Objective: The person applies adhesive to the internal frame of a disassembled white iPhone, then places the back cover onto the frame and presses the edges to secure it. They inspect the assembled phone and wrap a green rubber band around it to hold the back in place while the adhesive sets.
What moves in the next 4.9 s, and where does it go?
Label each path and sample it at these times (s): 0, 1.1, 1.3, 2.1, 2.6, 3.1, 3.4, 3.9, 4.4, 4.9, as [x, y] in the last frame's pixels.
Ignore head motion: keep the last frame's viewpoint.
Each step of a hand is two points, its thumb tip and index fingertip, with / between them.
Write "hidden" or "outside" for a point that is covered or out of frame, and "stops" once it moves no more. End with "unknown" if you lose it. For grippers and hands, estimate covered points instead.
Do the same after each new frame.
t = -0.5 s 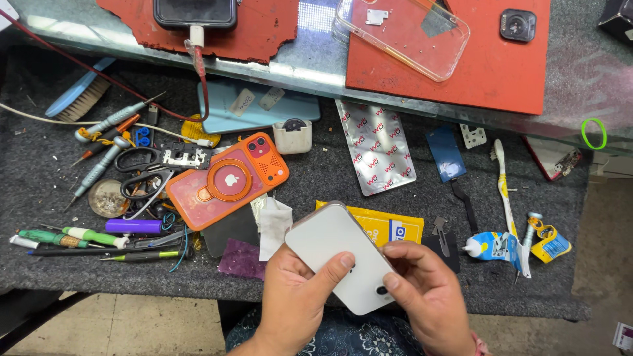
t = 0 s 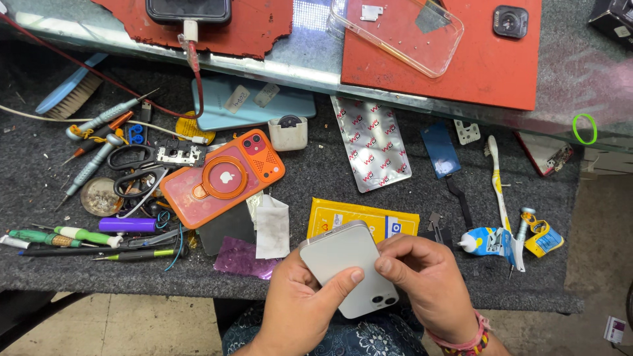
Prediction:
white iPhone: [349, 269] [347, 272] [352, 271] [355, 272] [361, 279] [343, 264] [342, 260] [341, 261] [340, 259] [376, 270]
green rubber band: [585, 129] [585, 129] [585, 129] [585, 129] [585, 129] [582, 127] [532, 317] [491, 272] [459, 238] [432, 209]
left hand: [357, 274]/[355, 247] [353, 271]/[351, 246] [360, 271]/[356, 245] [364, 274]/[358, 245] [369, 280]/[366, 248] [350, 264]/[345, 239] [350, 259]/[344, 236] [349, 260]/[344, 234] [351, 263]/[347, 233] [384, 271]/[379, 245]
right hand: [382, 264]/[381, 264] [402, 309]/[390, 288] [413, 274]/[401, 267] [391, 263]/[386, 257] [415, 225]/[407, 226] [569, 136]/[581, 129] [510, 245]/[513, 240] [414, 254]/[415, 223] [416, 272]/[427, 211] [396, 236]/[394, 213]

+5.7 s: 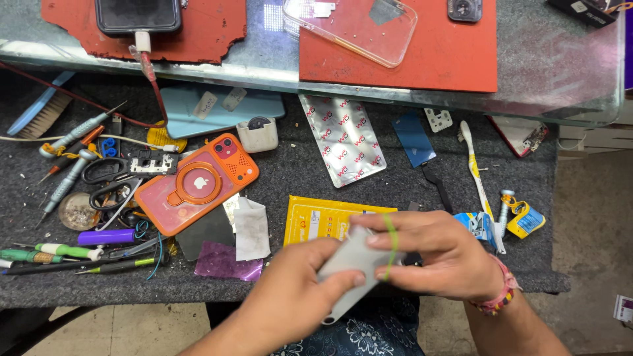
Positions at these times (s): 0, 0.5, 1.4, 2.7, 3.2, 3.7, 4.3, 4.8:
white iPhone: [348, 271] [314, 263] [329, 258] [344, 257] [369, 312] [322, 275] [305, 240] [333, 245]
green rubber band: [393, 243] [331, 238] [374, 239] [394, 268] [367, 308] [327, 252] [283, 211] [279, 253]
left hand: [359, 278]/[356, 268] [315, 265]/[319, 252] [332, 261]/[334, 246] [342, 271]/[339, 260] [355, 327]/[342, 312] [318, 268]/[334, 243] [301, 235]/[309, 215] [313, 263]/[314, 237]
right hand: [386, 271]/[367, 244] [398, 233]/[381, 238] [412, 246]/[364, 168] [435, 277]/[380, 175] [371, 264]/[353, 270] [418, 293]/[406, 279] [357, 275]/[350, 239] [372, 249]/[368, 230]

